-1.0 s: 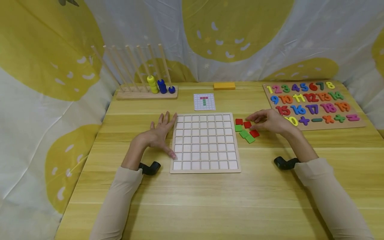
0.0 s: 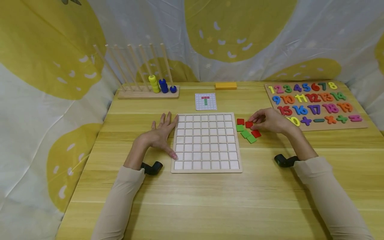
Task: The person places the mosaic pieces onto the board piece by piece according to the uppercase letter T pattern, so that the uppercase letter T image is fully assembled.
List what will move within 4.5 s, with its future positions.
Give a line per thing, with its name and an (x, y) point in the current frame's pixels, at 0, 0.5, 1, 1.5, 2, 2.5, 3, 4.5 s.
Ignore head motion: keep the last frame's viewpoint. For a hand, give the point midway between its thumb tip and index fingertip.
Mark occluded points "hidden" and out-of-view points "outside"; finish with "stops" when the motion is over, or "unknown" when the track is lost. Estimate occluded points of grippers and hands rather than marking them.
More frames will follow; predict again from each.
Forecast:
red square tile: (249, 125) (250, 122) (239, 120) (222, 121) (216, 123) (214, 124) stops
right hand: (247, 125) (247, 123) (237, 119) (220, 121) (213, 123) (211, 124) (210, 125) (232, 120)

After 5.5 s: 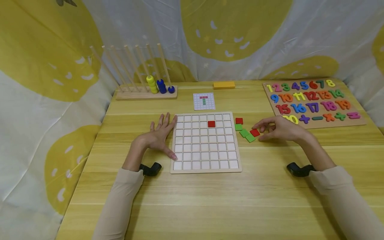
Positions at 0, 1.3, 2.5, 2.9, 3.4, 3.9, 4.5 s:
red square tile: (254, 133) (252, 128) (218, 120) (209, 121) (205, 122) stops
right hand: (253, 134) (250, 129) (215, 122) (205, 123) (202, 124) stops

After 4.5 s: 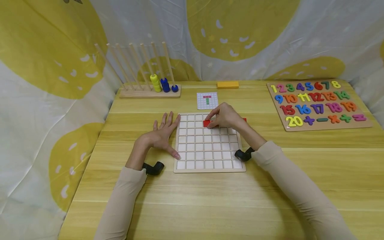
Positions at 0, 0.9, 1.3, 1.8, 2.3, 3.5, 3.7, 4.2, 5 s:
red square tile: (244, 120) (244, 120) (244, 120) (242, 121) (243, 121) (242, 115) (233, 116) (208, 120) (199, 123)
right hand: (203, 125) (230, 117) (242, 120) (242, 121) (241, 121) (240, 115) (230, 116) (206, 121) (197, 125)

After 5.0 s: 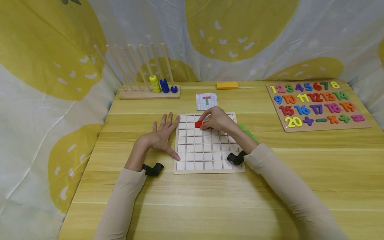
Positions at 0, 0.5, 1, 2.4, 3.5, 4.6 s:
green square tile: (248, 133) (248, 133) (248, 133) (248, 133) (252, 129) (244, 124)
right hand: (196, 126) (195, 126) (194, 126) (244, 132) (250, 127) (243, 125)

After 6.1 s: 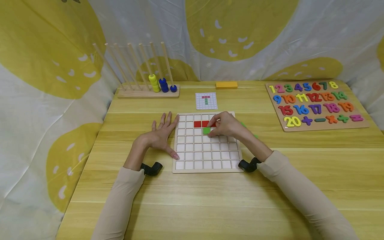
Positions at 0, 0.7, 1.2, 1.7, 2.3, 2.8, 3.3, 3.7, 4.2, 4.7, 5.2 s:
green square tile: (256, 137) (256, 137) (256, 137) (256, 137) (256, 137) (256, 137) (255, 138) (254, 137) (249, 132) (222, 132) (208, 137)
right hand: (204, 133) (204, 132) (203, 132) (208, 130) (246, 129) (253, 141) (252, 139) (252, 138) (247, 133) (221, 133) (207, 138)

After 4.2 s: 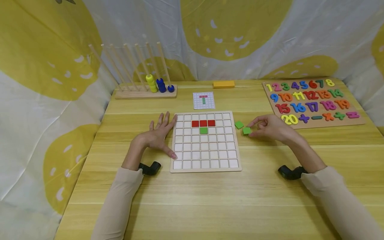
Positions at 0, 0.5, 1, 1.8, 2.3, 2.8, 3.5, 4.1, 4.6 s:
green square tile: (247, 131) (220, 131) (206, 136) stops
right hand: (245, 132) (219, 133) (204, 138) (202, 141) (201, 141) (202, 139) (236, 127) stops

